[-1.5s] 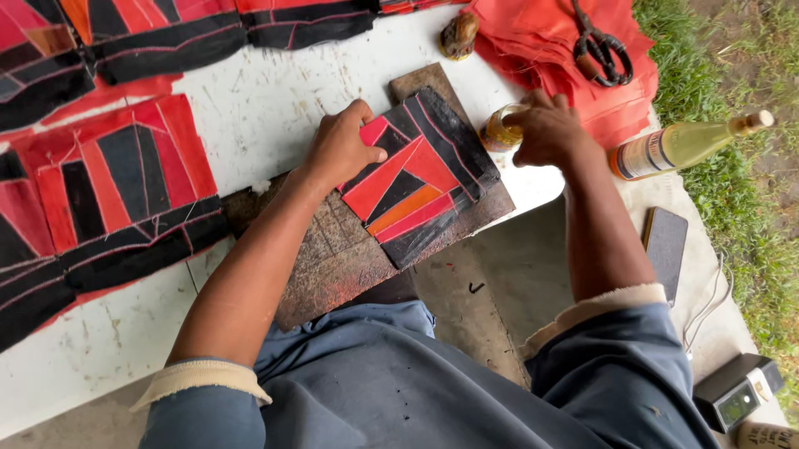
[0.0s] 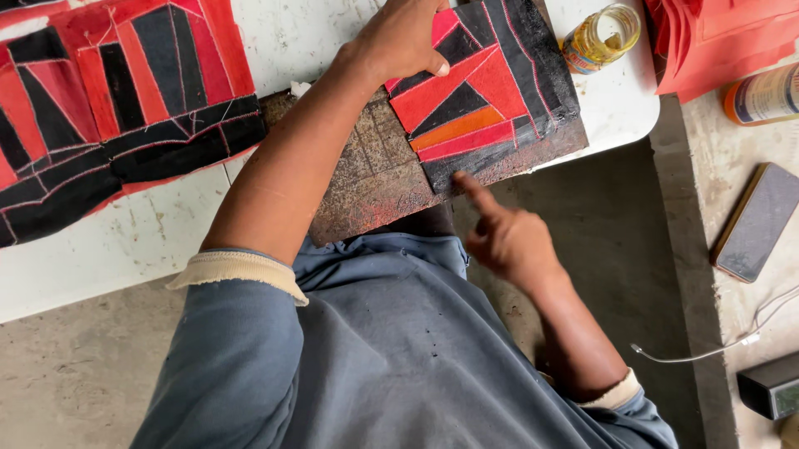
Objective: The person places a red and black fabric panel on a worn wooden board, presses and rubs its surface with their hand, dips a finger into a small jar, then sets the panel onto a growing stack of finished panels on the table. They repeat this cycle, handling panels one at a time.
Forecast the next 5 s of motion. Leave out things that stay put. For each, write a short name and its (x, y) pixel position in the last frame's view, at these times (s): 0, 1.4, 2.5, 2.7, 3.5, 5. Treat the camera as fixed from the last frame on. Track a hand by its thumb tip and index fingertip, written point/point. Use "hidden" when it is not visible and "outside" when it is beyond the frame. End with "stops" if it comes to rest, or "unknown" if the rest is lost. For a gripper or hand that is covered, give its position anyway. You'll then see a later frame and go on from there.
red and black patchwork panel with orange stripe: (478, 95) (437, 93) (442, 92) (447, 90) (450, 91) (459, 92)
left hand: (443, 71)/(444, 7) (402, 141)/(404, 96) (407, 137)/(400, 95) (412, 137)/(406, 103) (409, 129)/(404, 99) (427, 36)/(408, 0)
right hand: (467, 238)/(452, 182) (516, 212)/(520, 125) (564, 149)/(570, 111) (621, 90)/(630, 54) (516, 209)/(522, 128) (492, 228)/(477, 162)

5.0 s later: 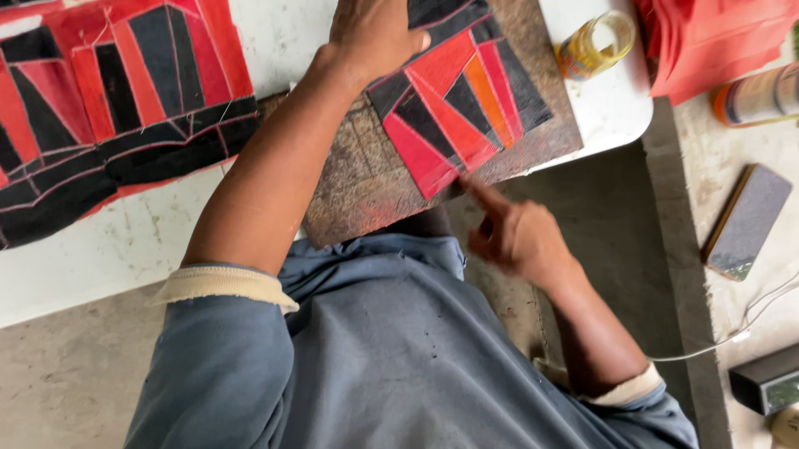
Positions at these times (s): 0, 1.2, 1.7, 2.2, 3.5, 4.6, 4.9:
red and black patchwork panel with orange stripe: (456, 94) (463, 92) (455, 97) (422, 80) (454, 96) (463, 93) (465, 97)
left hand: (424, 37)/(405, 2) (438, 59)/(413, 20) (434, 36)/outside (370, 104)/(375, 84) (401, 134)/(387, 93) (411, 128)/(394, 89) (413, 126)/(398, 87)
right hand: (491, 228)/(476, 163) (482, 225)/(462, 172) (503, 209)/(481, 173) (590, 108)/(574, 58) (504, 212)/(523, 131) (474, 228)/(453, 169) (472, 225)/(446, 176)

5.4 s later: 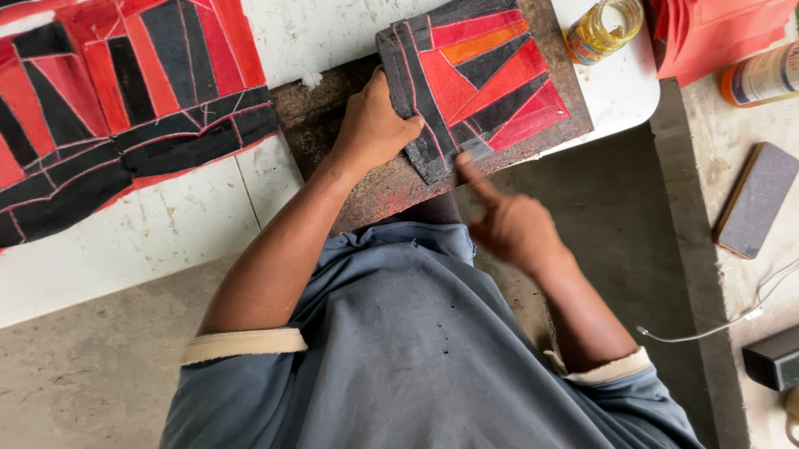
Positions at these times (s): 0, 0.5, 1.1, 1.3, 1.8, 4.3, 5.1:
red and black patchwork panel with orange stripe: (472, 85) (469, 81) (479, 81) (490, 78) (485, 95) outside outside
left hand: (421, 117)/(407, 76) (421, 117)/(405, 74) (416, 123)/(401, 76) (415, 122)/(398, 76) (438, 106)/(412, 80) outside outside
right hand: (483, 221)/(470, 146) (507, 155)/(501, 133) (558, 182)/(554, 105) (541, 178)/(529, 106) (536, 190)/(544, 120) unknown

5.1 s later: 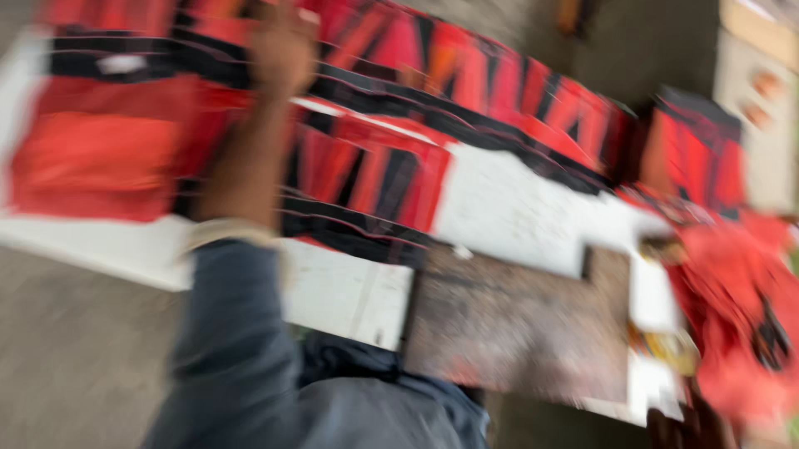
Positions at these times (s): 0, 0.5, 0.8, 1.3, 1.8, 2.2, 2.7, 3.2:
red and black patchwork panel with orange stripe: (240, 31) hidden hidden hidden (573, 246) (573, 246) (573, 246) hidden
small yellow glass glue jar: (664, 348) (664, 348) (640, 344) (674, 358) (631, 401) (578, 341) (591, 356) (600, 347)
yellow jar lid crusted with dried glue: (662, 247) (649, 246) (712, 253) (764, 393) (727, 444) (615, 337) (635, 351) (647, 349)
left hand: (309, 14)/outside (535, 309)/(551, 270) (602, 374)/(636, 315) (644, 381)/(658, 348) (594, 423)/(603, 389) (558, 363)/(567, 303) (576, 380)/(596, 326) (585, 369)/(595, 312)

